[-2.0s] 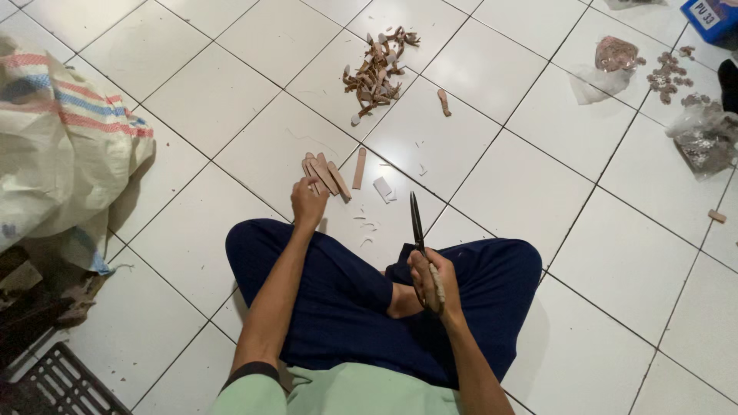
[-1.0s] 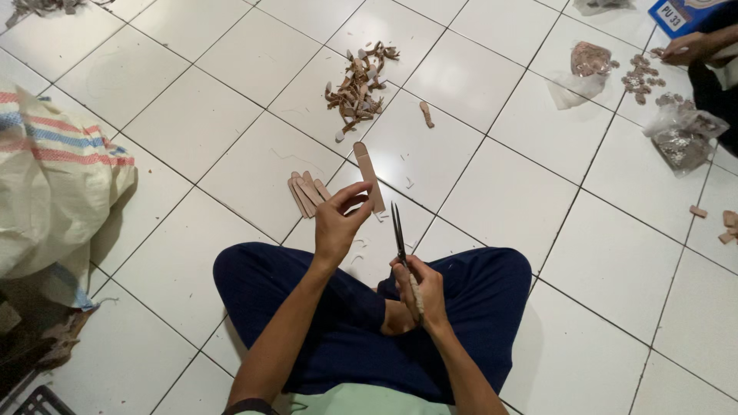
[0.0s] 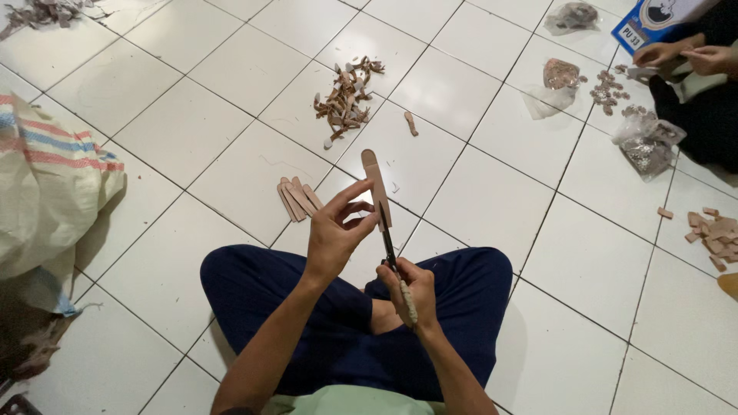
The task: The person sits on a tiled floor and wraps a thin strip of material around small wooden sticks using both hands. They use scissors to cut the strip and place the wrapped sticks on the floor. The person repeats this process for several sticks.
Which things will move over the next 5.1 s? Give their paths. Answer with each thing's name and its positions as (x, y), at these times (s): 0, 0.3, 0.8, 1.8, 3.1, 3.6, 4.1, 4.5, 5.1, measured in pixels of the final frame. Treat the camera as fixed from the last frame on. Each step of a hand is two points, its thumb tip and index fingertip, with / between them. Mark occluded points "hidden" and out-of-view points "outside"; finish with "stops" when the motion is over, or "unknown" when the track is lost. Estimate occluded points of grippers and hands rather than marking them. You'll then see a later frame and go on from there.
tan strip with rounded end: (376, 189) (382, 202) (382, 211) (361, 190) (364, 192) (369, 204) (371, 213) (378, 223) (292, 203)
left hand: (378, 217)/(371, 182) (379, 221)/(373, 183) (378, 216)/(368, 180) (361, 197)/(357, 176) (372, 214)/(361, 176) (375, 220)/(369, 182) (374, 218)/(361, 179) (379, 229)/(371, 189) (301, 192)/(287, 177)
right hand: (377, 267)/(380, 273) (378, 267)/(379, 273) (379, 271)/(382, 278) (378, 278)/(382, 288) (378, 268)/(379, 274) (375, 270)/(378, 275) (376, 272)/(379, 281) (377, 270)/(379, 277) (383, 273)/(385, 287)

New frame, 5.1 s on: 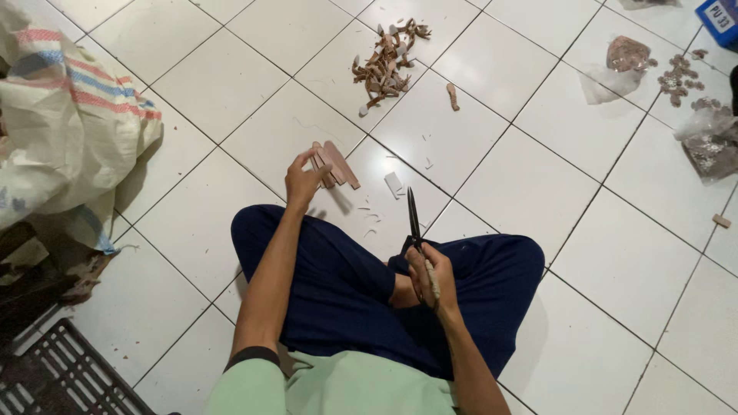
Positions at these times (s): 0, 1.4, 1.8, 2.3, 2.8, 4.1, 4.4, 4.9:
metal scissors: (417, 244) (433, 197) stops
tan strip with rounded end: (323, 169) (376, 198) (390, 219) stops
left hand: (334, 160)/(320, 143) (377, 185)/(374, 180) (389, 208)/(386, 207) (387, 209)/(387, 205) (391, 209)/(394, 207) (392, 218)/(388, 213) (393, 214)/(395, 211) (392, 217)/(397, 217)
right hand: (410, 249)/(409, 264) (408, 209)/(421, 200) (395, 210)/(391, 206) (394, 207)/(391, 205) (398, 215)/(397, 212) (400, 219)/(396, 220) (403, 211)/(401, 209) (405, 212)/(393, 214)

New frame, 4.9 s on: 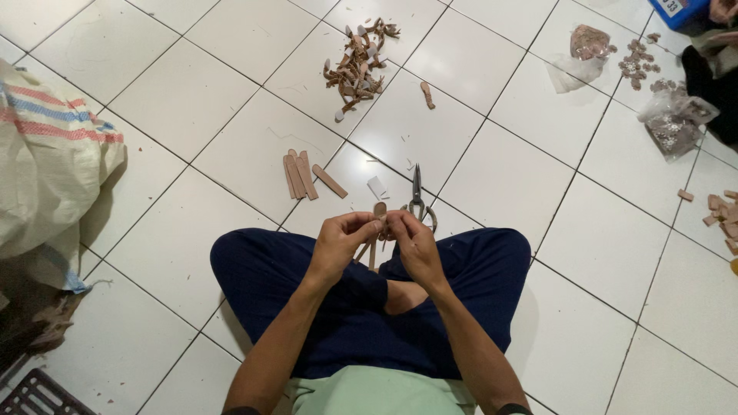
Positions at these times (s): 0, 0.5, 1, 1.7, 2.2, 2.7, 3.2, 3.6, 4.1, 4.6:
tan strip with rounded end: (378, 231) (383, 239) (383, 221) (379, 220) (381, 223) (381, 224) (380, 218) (377, 214) (375, 210) (382, 209)
left hand: (380, 225)/(384, 223) (374, 229)/(382, 233) (377, 217)/(382, 219) (378, 216)/(379, 217) (375, 221)/(377, 217) (374, 219)/(375, 217) (376, 214)/(373, 208) (377, 216)/(375, 211) (375, 212)/(376, 210) (378, 210)/(377, 206)
right hand: (392, 217)/(380, 220) (387, 226)/(391, 223) (388, 216)/(394, 212) (382, 214)/(374, 210) (384, 221)/(380, 218) (385, 218)/(380, 214) (383, 207)/(377, 214) (386, 209)/(389, 198) (380, 214)/(374, 205) (384, 212)/(382, 205)

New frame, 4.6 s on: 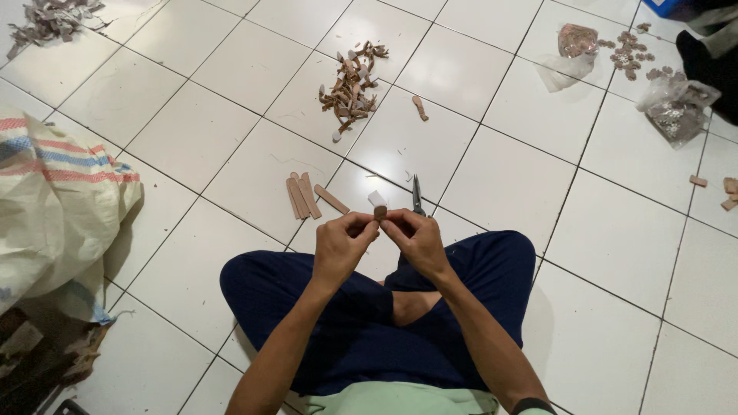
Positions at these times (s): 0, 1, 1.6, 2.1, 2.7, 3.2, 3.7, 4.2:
tan strip with rounded end: (381, 221) (388, 226) (378, 218) (381, 217) (384, 205) stops
left hand: (376, 223)/(375, 219) (381, 228)/(381, 224) (376, 223)/(377, 220) (376, 220)/(378, 216) (381, 209)/(380, 204) (387, 214)/(388, 213) (384, 209)/(387, 212) (382, 213)/(381, 214)
right hand: (382, 224)/(381, 218) (397, 214)/(392, 204) (382, 228)/(377, 214) (385, 219)/(383, 211) (388, 204)/(384, 206) (386, 199)/(384, 197) (393, 207)/(392, 209) (388, 213)/(390, 211)

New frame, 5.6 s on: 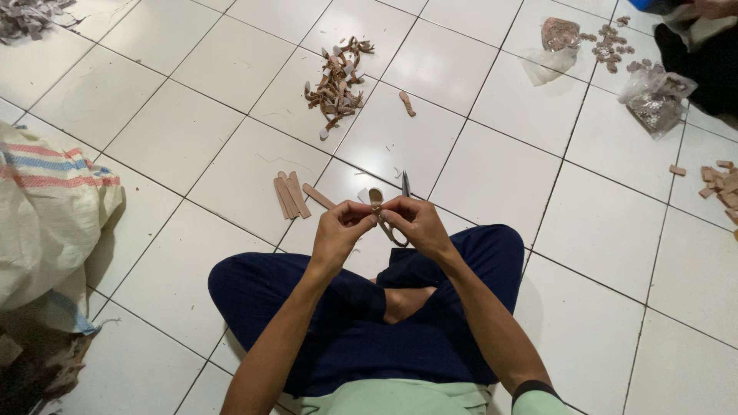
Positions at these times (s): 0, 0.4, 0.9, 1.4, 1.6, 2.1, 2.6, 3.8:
tan strip with rounded end: (377, 210) (377, 200) (377, 195) (380, 199) (384, 203) (375, 203) stops
left hand: (376, 218)/(375, 210) (376, 207)/(372, 204) (377, 202)/(378, 199) (376, 209)/(378, 206) (384, 218)/(386, 213) (375, 214)/(376, 213) stops
right hand: (383, 214)/(378, 211) (382, 204)/(383, 200) (384, 197)/(380, 203) (387, 200)/(382, 190) (382, 196)/(376, 201) (384, 211)/(383, 205) stops

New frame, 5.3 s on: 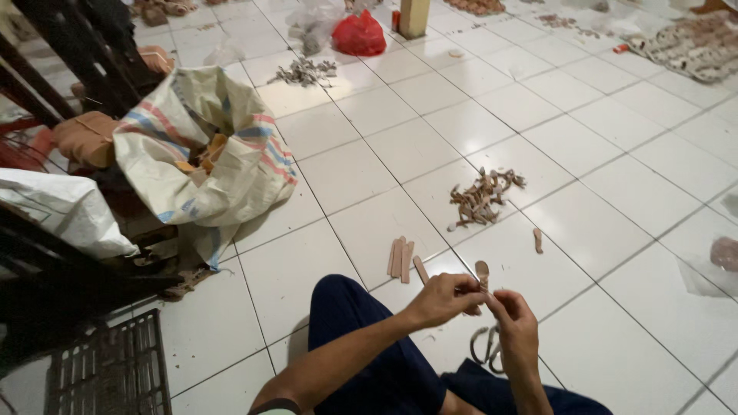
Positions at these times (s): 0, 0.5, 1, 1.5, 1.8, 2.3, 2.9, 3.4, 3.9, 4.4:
tan strip with rounded end: (483, 284) (495, 292) (484, 281) (477, 294) (485, 290) (482, 287) (482, 295) (480, 295) (488, 300) (483, 293)
left hand: (485, 299)/(483, 296) (486, 300)/(487, 302) (482, 294)/(479, 296) (475, 305)/(468, 306) (481, 304)/(480, 307) (476, 302)/(478, 291) (477, 308)/(474, 304) (477, 306)/(475, 304) (478, 312)/(478, 312) (475, 302)/(471, 304)
right hand: (492, 299)/(492, 295) (500, 289)/(491, 283) (487, 301)/(488, 294) (477, 313)/(478, 309) (486, 307)/(483, 304) (480, 313)/(478, 303) (487, 310)/(485, 304) (484, 310)/(477, 312) (484, 301)/(478, 298) (481, 307)/(482, 301)

